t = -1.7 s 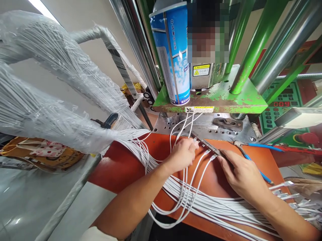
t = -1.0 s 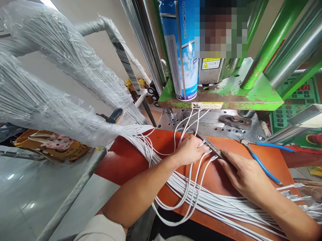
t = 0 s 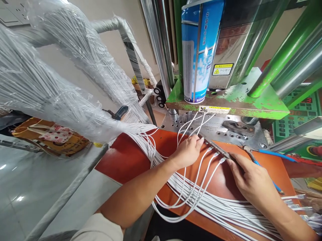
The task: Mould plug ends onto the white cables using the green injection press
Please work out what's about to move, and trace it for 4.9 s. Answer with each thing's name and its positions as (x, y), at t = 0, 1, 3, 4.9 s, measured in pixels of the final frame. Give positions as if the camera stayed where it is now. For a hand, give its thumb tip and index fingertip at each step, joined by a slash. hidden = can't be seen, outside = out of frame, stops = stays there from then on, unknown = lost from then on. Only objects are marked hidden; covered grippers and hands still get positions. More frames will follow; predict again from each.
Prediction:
metal plug holder bar: (215, 147) (214, 152) (224, 163) (224, 163)
set of four white cables: (187, 129) (187, 129) (196, 133) hidden
left hand: (203, 141)/(200, 149) (201, 145)/(199, 150) (210, 124)/(203, 119) (207, 191)/(210, 180)
right hand: (228, 163)/(226, 157) (224, 167)/(220, 162) (216, 98)/(219, 94) unknown

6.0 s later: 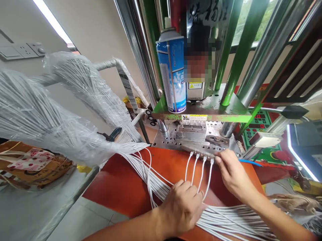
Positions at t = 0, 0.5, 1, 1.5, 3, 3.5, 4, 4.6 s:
set of four white cables: (195, 185) (190, 156) (194, 157) (193, 157) (193, 161) stops
long bundle of white cables: (216, 218) (216, 218) (216, 218) (216, 218) (216, 218) (216, 218) (216, 218) (202, 217)
left hand: (206, 202)/(199, 199) (200, 138)/(194, 143) (193, 133)/(194, 125) (187, 131)/(188, 130) (166, 174)/(163, 151) (135, 200)/(144, 183) (130, 204)/(144, 185) (191, 192)/(198, 175)

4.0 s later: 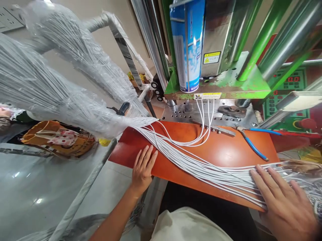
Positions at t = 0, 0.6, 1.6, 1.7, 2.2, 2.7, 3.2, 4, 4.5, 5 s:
set of four white cables: hidden hidden hidden hidden (216, 172) (196, 161) (196, 165) (196, 165) (193, 164) (196, 165)
long bundle of white cables: (206, 173) (207, 171) (215, 176) (216, 176) (223, 176) stops
left hand: (147, 165)/(158, 151) (204, 154)/(211, 141) (205, 174)/(198, 176) unknown
right hand: (263, 199)/(254, 173) (193, 166)/(195, 158) unknown

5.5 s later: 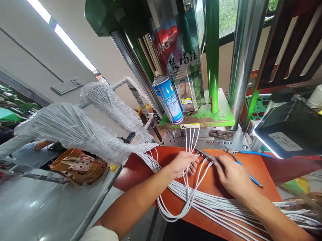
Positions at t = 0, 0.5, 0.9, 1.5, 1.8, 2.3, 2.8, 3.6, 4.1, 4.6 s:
metal plug holder bar: (208, 156) (207, 157) (205, 154) (204, 156) (204, 157) (203, 157) (202, 157) (202, 155) (207, 161) (207, 161)
set of four white cables: (191, 145) (191, 145) (191, 145) (191, 145) (191, 145) (191, 145) (191, 145) (179, 146) (177, 146) (170, 147)
set of four white cables: (191, 191) (188, 192) (192, 190) (190, 191) (189, 191) (188, 196) (187, 200) (191, 187) stops
left hand: (199, 156)/(197, 162) (201, 155)/(197, 161) (196, 153)/(194, 159) (196, 153)/(193, 160) (195, 153)/(192, 160) (201, 165)/(198, 168) (203, 171)/(201, 173) (197, 137)/(196, 136) (197, 137)/(196, 137) (188, 130)/(192, 130)
right hand: (215, 162)/(215, 163) (213, 165)/(213, 168) (216, 162)/(216, 163) (212, 167)/(213, 168) (211, 167)/(213, 169) (211, 165)/(210, 166) (210, 167)/(210, 167) (210, 165)/(208, 161) (200, 112)/(204, 117) (196, 115)/(198, 109)

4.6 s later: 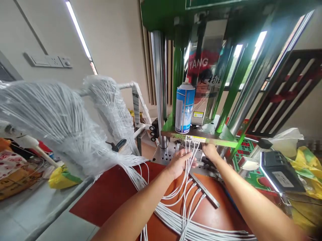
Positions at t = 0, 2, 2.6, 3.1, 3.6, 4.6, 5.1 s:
metal plug holder bar: (204, 190) (204, 190) (202, 176) hidden hidden hidden hidden
set of four white cables: (186, 214) (186, 214) (193, 207) (189, 173) (191, 176) (190, 179) (190, 179)
left hand: (193, 152)/(193, 152) (178, 185)/(181, 179) (202, 232)/(192, 223) (199, 157)/(193, 161) (191, 151)/(193, 147) (157, 203)/(160, 177) (123, 219)/(143, 199)
right hand: (196, 139)/(198, 135) outside (215, 186)/(211, 186) unknown

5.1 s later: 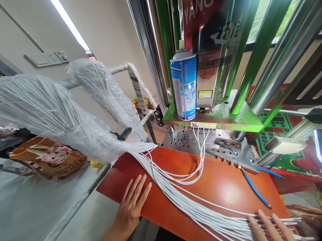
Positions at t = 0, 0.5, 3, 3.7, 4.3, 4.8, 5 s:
metal plug holder bar: (230, 161) (230, 161) (230, 161) (212, 164) stops
set of four white cables: hidden hidden (194, 207) (196, 213) (198, 212) stops
left hand: (136, 200)/(151, 184) (136, 202)/(151, 186) (219, 170)/(213, 175) (219, 179)/(214, 185) (220, 175)/(216, 181) (216, 171)/(215, 179) (212, 167)/(209, 177)

